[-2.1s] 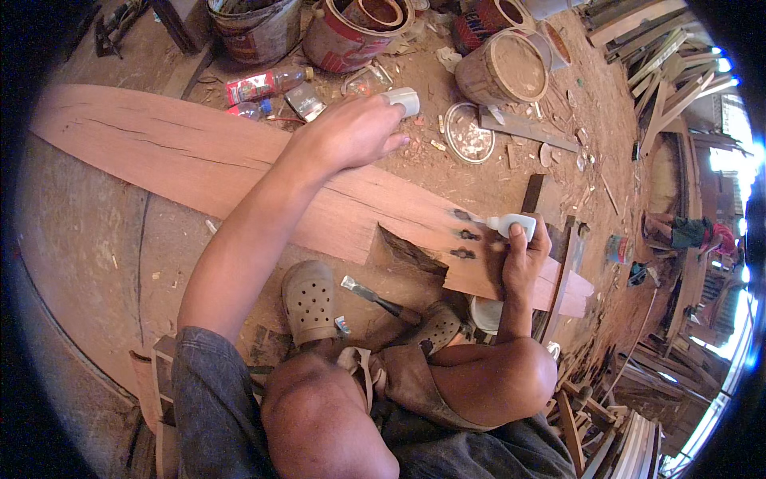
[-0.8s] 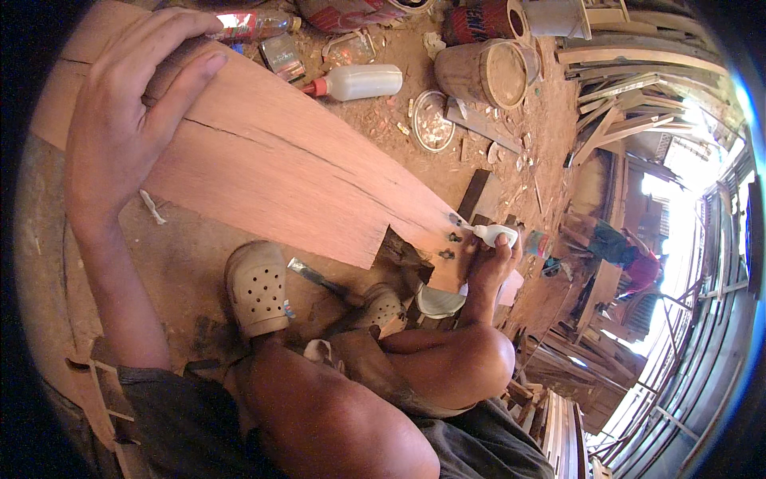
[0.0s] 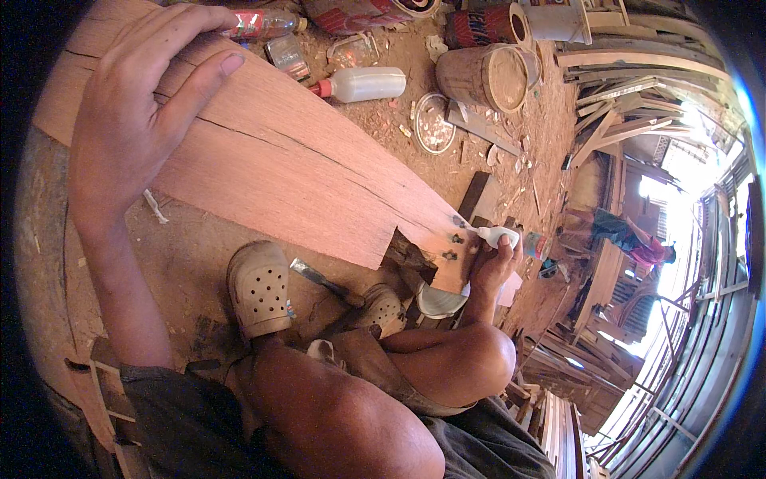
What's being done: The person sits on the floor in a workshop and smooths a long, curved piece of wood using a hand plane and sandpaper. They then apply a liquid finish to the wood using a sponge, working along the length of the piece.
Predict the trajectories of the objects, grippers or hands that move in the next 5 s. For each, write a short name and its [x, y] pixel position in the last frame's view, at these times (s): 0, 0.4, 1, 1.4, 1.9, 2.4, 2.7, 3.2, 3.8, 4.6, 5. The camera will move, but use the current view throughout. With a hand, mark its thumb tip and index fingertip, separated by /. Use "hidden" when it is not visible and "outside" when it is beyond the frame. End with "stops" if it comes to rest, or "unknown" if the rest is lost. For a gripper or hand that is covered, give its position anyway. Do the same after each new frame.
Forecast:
small white glue bottle: [500, 237] [504, 233] [491, 227] [488, 228] [488, 227] [490, 227] [485, 225] [484, 223] [486, 222] [562, 310] [550, 351]
left hand: [200, 55]/[208, 19] [209, 53]/[216, 15] [209, 55]/[209, 18] [216, 54]/[217, 15] [217, 54]/[217, 15] [217, 52]/[214, 15] [218, 52]/[215, 15] [212, 54]/[215, 16] [213, 50]/[211, 14] [229, 54]/[218, 39] [199, 56]/[204, 32]
right hand: [505, 235]/[507, 223] [507, 233]/[499, 229] [496, 227]/[486, 226] [490, 228]/[485, 222] [489, 228]/[484, 223] [498, 226]/[486, 224] [488, 225]/[477, 225] [488, 224]/[476, 223] [489, 225]/[483, 216] [554, 315]/[556, 299] [540, 350]/[541, 343]

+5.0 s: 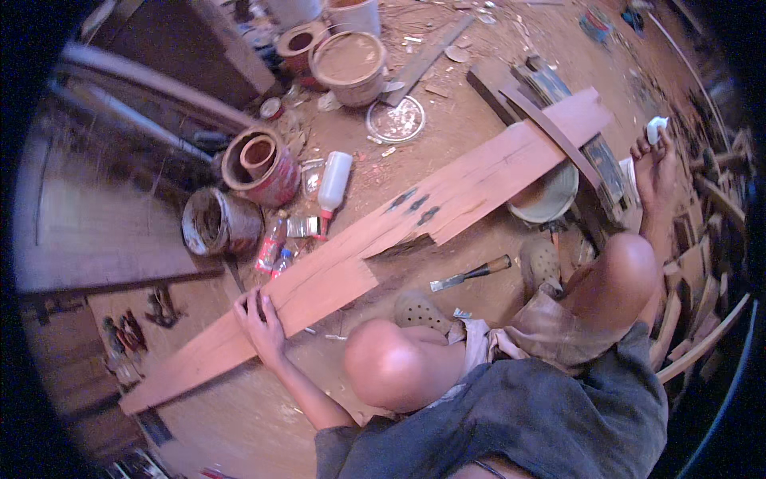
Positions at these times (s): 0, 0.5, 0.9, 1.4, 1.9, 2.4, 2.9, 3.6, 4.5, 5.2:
small white glue bottle: [656, 129] [695, 209] [704, 175] [656, 228] [659, 218] [653, 236] hidden hidden hidden hidden
left hand: [264, 298]/[257, 290] [261, 273]/[245, 264] [272, 293]/[242, 275] [463, 285]/[418, 260] [535, 189]/[502, 159] [581, 323]/[581, 293] [309, 172]/[297, 164] [591, 366]/[597, 337] [573, 360]/[593, 312] [586, 350]/[604, 309]
right hand: [660, 132]/[652, 124] [667, 228]/[666, 228] [615, 243]/[622, 245] [609, 253]/[615, 261] [608, 249]/[615, 254] [575, 260]/[578, 264] [595, 217]/[586, 225] [445, 259]/[415, 236] [500, 309]/[464, 306] [453, 199]/[425, 166]

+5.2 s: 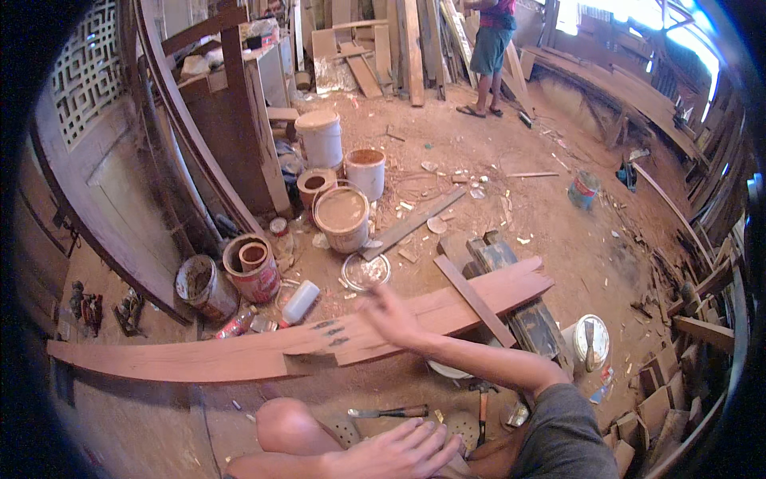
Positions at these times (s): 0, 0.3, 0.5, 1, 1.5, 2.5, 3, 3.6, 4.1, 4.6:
left hand: [428, 468]/[453, 436] [428, 469]/[455, 440] [429, 456]/[454, 424] [429, 465]/[449, 427] [421, 461]/[444, 425] outside outside/[444, 440] stops
right hand: [349, 327]/[343, 303] [370, 431]/[346, 427] [333, 336]/[328, 305] [349, 326]/[341, 300] [351, 378]/[337, 375] [340, 296]/[329, 292] [358, 357]/[342, 333] [339, 368]/[324, 317] [350, 336]/[351, 288] [342, 328]/[339, 297]

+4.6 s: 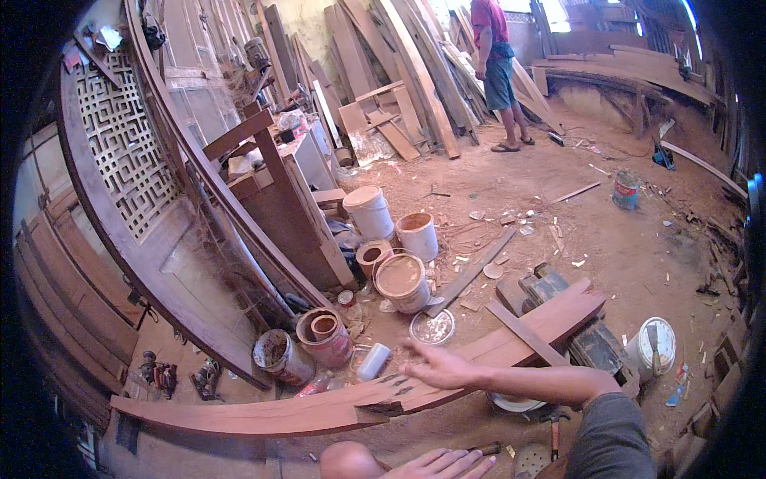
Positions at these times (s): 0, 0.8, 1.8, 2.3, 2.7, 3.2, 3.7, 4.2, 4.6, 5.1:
right hand: [402, 375]/[399, 350] [407, 412]/[394, 379] [427, 440]/[403, 425] [418, 450]/[397, 436] [438, 457]/[406, 444] [444, 464]/[421, 457] [414, 437]/[398, 425] [418, 439]/[400, 423] [423, 456]/[413, 446] [419, 438]/[402, 417]

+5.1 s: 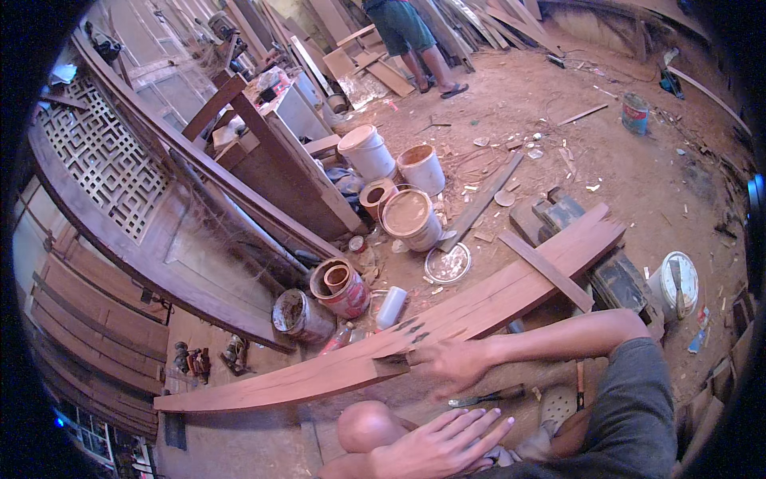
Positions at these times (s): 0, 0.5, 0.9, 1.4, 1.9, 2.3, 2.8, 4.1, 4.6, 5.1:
left hand: [487, 466]/[509, 421] [480, 461]/[507, 419] [483, 465]/[508, 417] [485, 466]/[509, 418] [478, 456]/[506, 416] [475, 456]/[511, 420] [472, 452]/[512, 420] [487, 455]/[513, 418] [488, 462]/[514, 424] [482, 461]/[509, 427]
right hand: [435, 391]/[417, 369] [453, 396]/[434, 378] [451, 400]/[432, 381] [441, 395]/[419, 376] [436, 367]/[411, 334] [446, 305]/[445, 280] [456, 304]/[462, 295] [457, 298]/[464, 289] [460, 298]/[467, 294] [458, 301]/[466, 296]

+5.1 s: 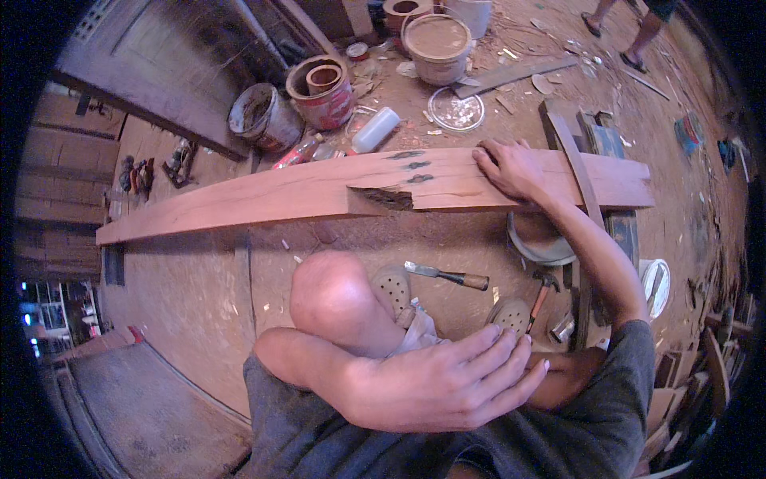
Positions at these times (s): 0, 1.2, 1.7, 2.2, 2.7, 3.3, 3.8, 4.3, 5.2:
wood chisel with dark handle: [446, 275] [446, 275] [442, 277] [463, 290] [507, 212] [493, 190] [482, 188] [470, 189] [477, 186]
left hand: [488, 396]/[535, 364] [422, 394]/[470, 323] [400, 203]/[398, 186] [352, 185]/[352, 183] [319, 172]/[309, 163] stops
right hand: [476, 154]/[482, 153] [573, 303]/[574, 285] [467, 291]/[466, 277] [488, 309]/[490, 294] [536, 246]/[543, 222] [531, 206]/[531, 188] [520, 204]/[521, 183] [506, 205]/[508, 185] [510, 204]/[518, 186]

